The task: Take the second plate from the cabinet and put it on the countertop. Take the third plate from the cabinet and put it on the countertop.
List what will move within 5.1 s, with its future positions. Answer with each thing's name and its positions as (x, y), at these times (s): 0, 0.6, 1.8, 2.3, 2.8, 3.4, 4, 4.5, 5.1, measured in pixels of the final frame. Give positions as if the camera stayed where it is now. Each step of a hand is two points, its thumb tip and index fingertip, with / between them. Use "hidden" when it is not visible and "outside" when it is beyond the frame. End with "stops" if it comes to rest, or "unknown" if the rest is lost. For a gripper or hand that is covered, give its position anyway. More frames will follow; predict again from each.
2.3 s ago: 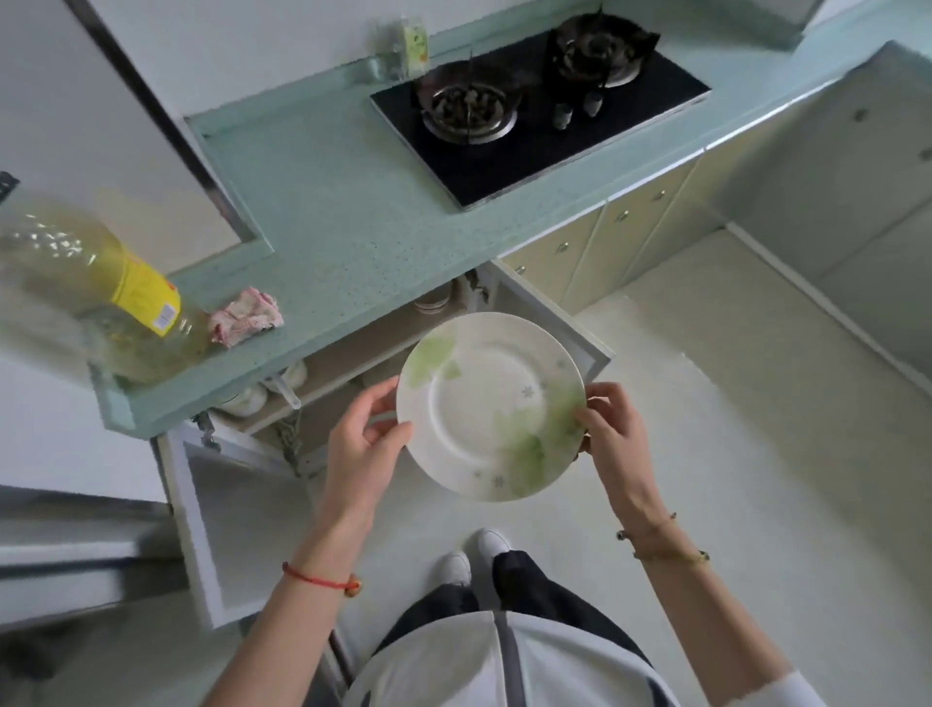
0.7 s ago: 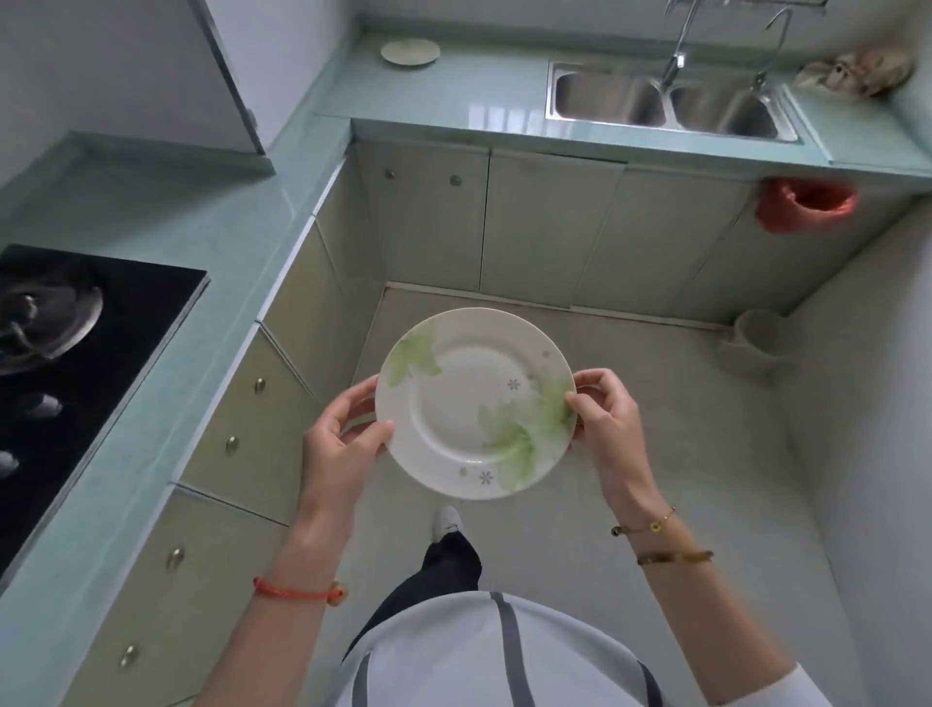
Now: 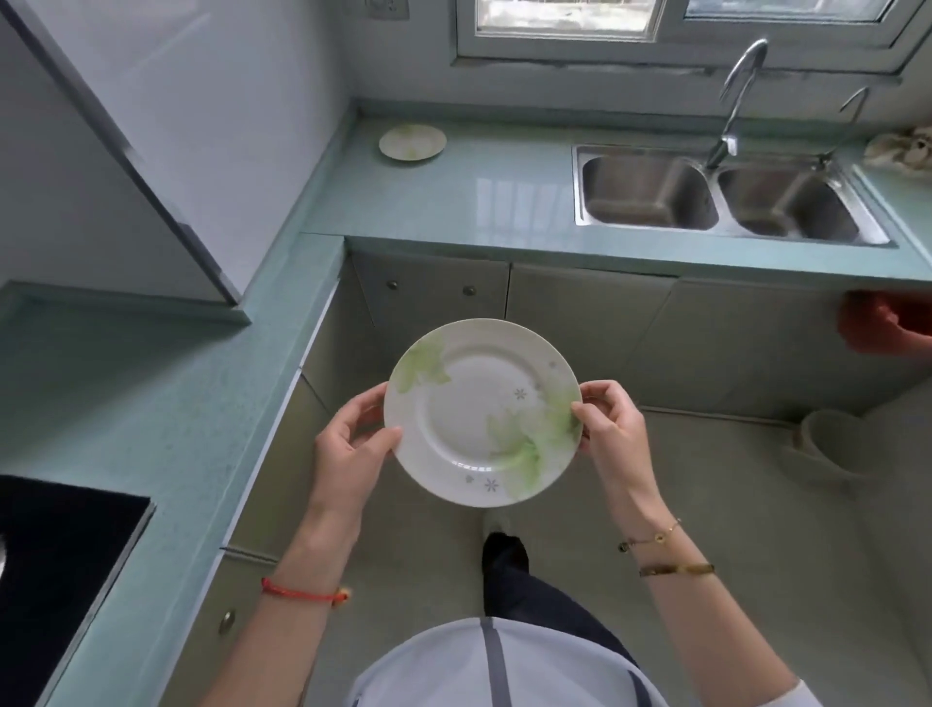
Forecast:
white plate with green leaf pattern: (484, 413) (472, 208) (496, 118) (500, 143) (501, 145) (502, 143) (502, 143) (502, 143) hidden
left hand: (396, 436)/(395, 387) (415, 222)/(413, 192) (463, 123)/(461, 114) (472, 145)/(467, 139) (471, 149)/(466, 143) (469, 134)/(461, 132) (441, 94)/(441, 87) (412, 115)/(406, 104) (466, 272)/(447, 273)
right hand: (576, 407)/(570, 400) (534, 204)/(531, 200) (536, 120)/(534, 121) (537, 144)/(536, 147) (538, 146)/(536, 148) (540, 136)/(542, 140) (509, 106)/(508, 110) (472, 113)/(465, 119) (443, 225)/(441, 233)

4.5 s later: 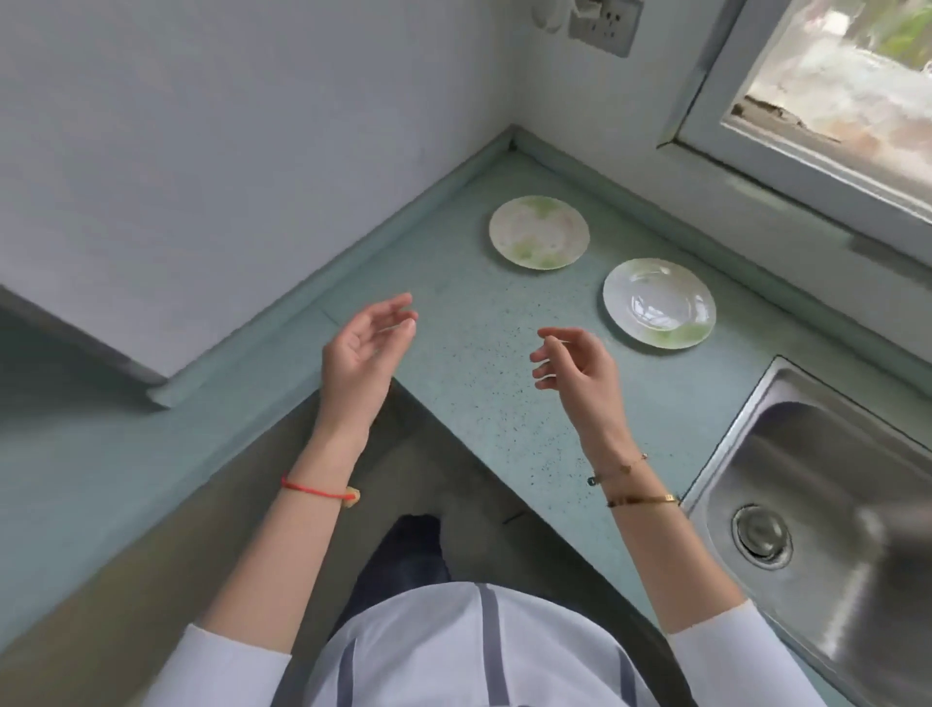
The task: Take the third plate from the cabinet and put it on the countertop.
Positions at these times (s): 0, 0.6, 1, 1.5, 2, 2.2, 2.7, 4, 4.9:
left hand: (411, 328)/(412, 306) outside outside unknown
right hand: (550, 341)/(540, 336) (233, 669)/(225, 675) outside unknown

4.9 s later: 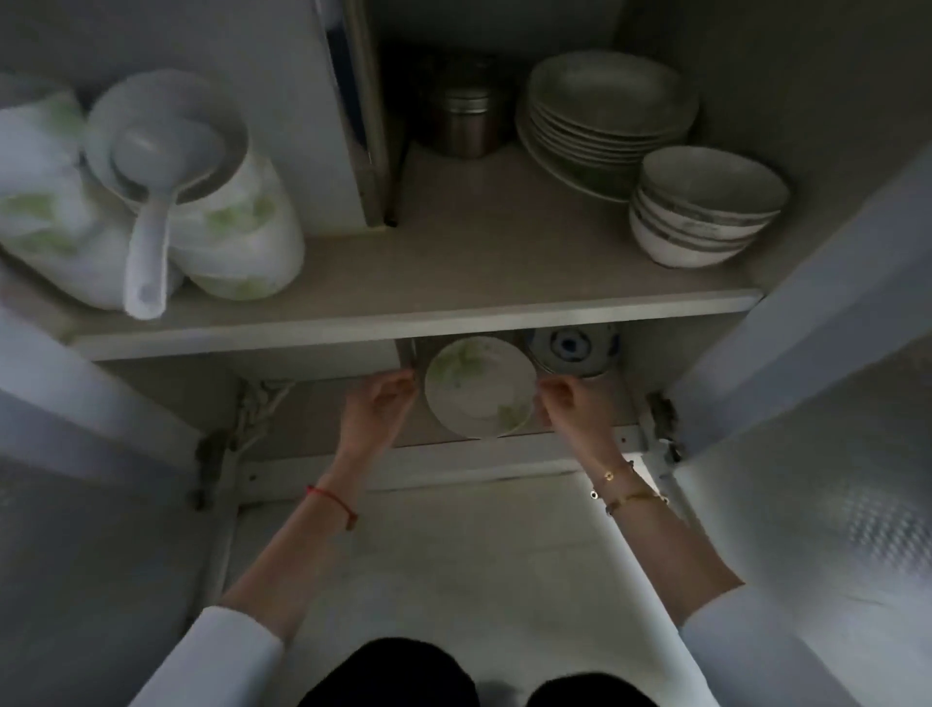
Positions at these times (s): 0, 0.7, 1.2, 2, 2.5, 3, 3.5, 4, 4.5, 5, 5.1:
white plate with green leaf pattern: (481, 386) (481, 387) (481, 388) (544, 450) hidden hidden hidden hidden hidden hidden hidden
left hand: (414, 392)/(414, 380) (444, 394)/(440, 390) (435, 406)/(435, 385) (438, 491)/(425, 438) unknown
right hand: (537, 387)/(532, 386) (529, 394)/(542, 391) (534, 400)/(541, 394) (678, 477)/(680, 467) unknown

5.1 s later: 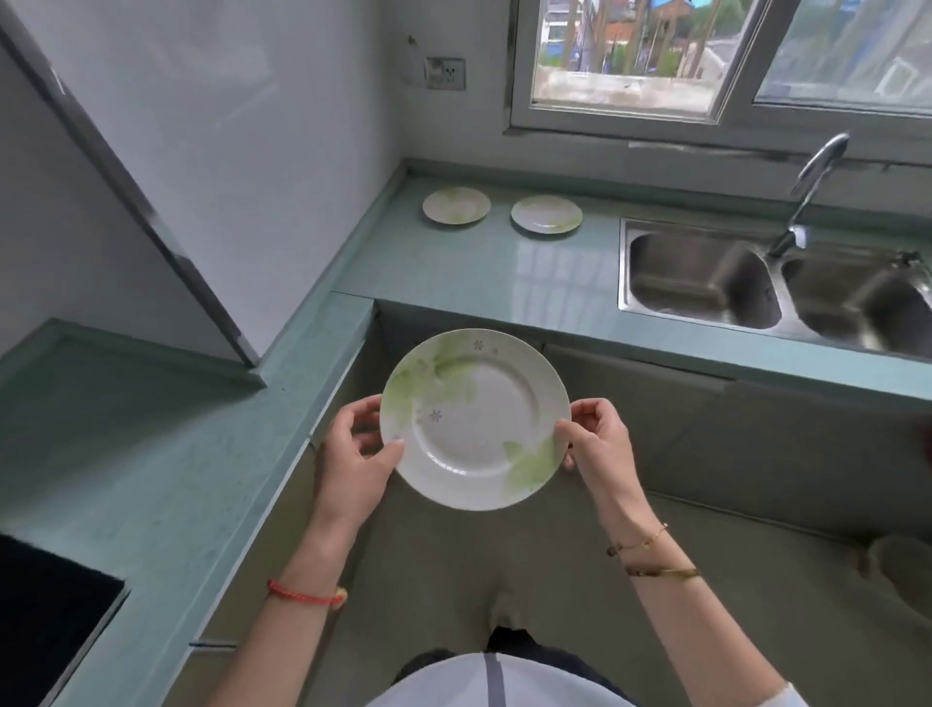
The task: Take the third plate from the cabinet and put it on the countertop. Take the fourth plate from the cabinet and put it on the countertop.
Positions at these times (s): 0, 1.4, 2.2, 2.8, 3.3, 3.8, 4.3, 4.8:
white plate with green leaf pattern: (475, 418) (432, 245) (429, 254) (431, 252) (431, 252) (431, 252) (431, 252) hidden
left hand: (402, 441)/(385, 397) (397, 253)/(393, 243) (396, 259)/(394, 249) (382, 231)/(376, 225) (361, 218)/(354, 213) (382, 270)/(370, 269) (403, 438)/(373, 444) outside
right hand: (559, 428)/(563, 417) (472, 250)/(468, 250) (471, 260)/(467, 256) (467, 228)/(470, 237) (441, 204)/(440, 212) (438, 231)/(436, 240) (400, 331)/(400, 339) (446, 632)/(445, 640)

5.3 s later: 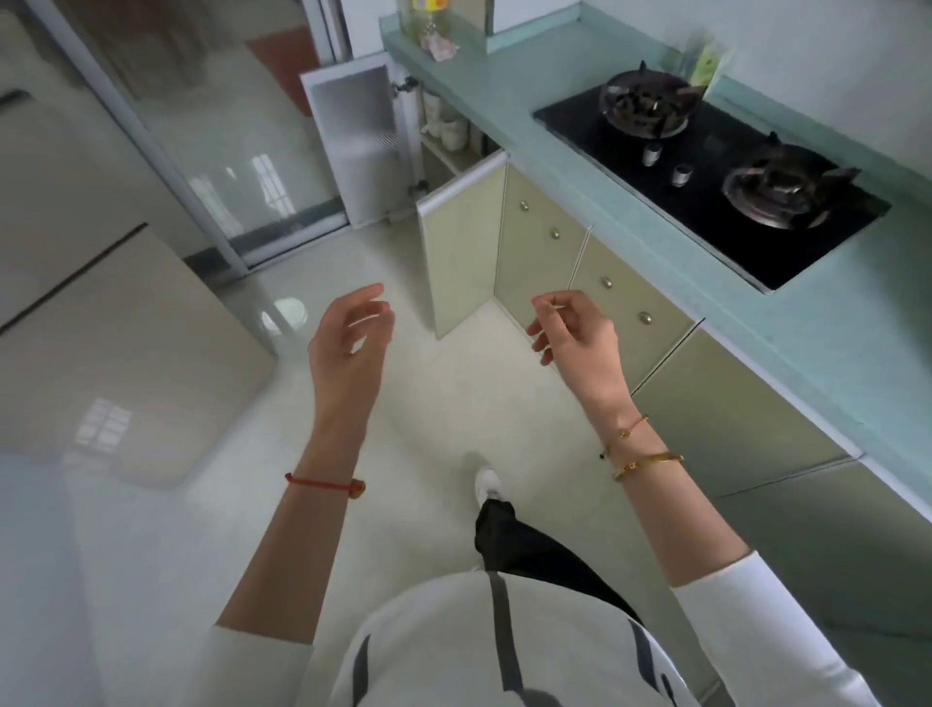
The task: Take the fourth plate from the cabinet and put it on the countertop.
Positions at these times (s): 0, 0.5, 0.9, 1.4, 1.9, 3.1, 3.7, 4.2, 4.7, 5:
left hand: (387, 319)/(383, 295) (310, 231)/(302, 213) (266, 189)/(256, 174) (187, 108)/(180, 94) (182, 47)/(181, 39) outside (417, 91)/(422, 90) (456, 194)/(461, 193) (473, 224)/(470, 225) (479, 228)/(484, 227)
right hand: (542, 304)/(537, 308) (440, 204)/(437, 210) (377, 153)/(378, 163) (287, 95)/(290, 105) (273, 57)/(274, 63) (393, 10)/(395, 18) (437, 114)/(436, 119) (469, 213)/(469, 214) (491, 244)/(496, 252) (494, 251)/(501, 256)

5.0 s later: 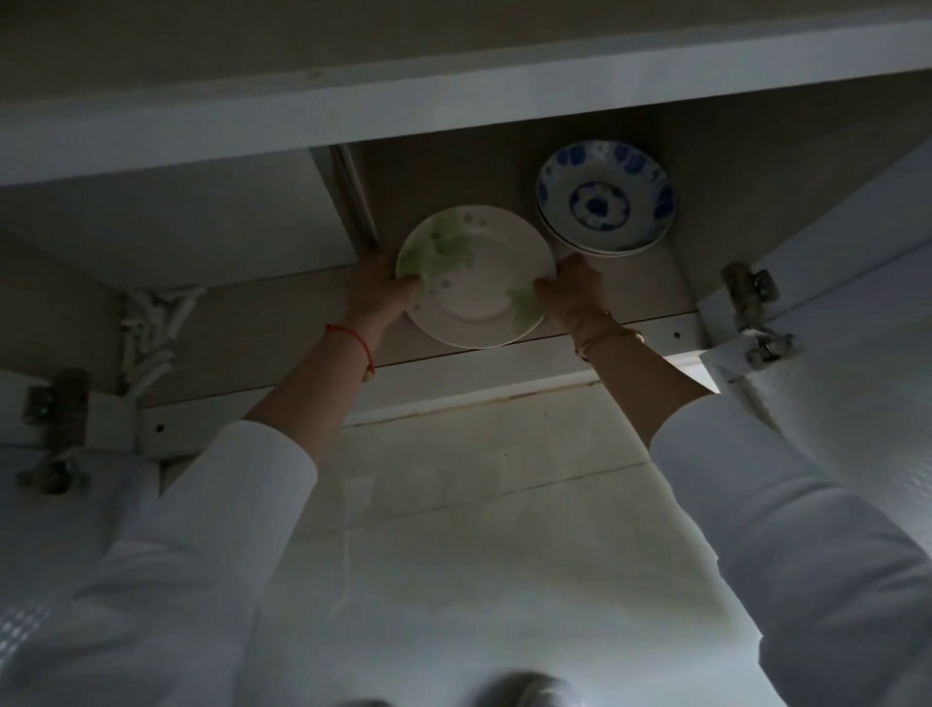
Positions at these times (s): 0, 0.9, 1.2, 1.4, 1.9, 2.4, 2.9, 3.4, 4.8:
white plate with green leaf pattern: (476, 276) (756, 459) hidden hidden hidden hidden hidden hidden hidden
left hand: (416, 283)/(411, 267) (345, 610)/(320, 421) unknown
right hand: (543, 282)/(560, 273) outside unknown

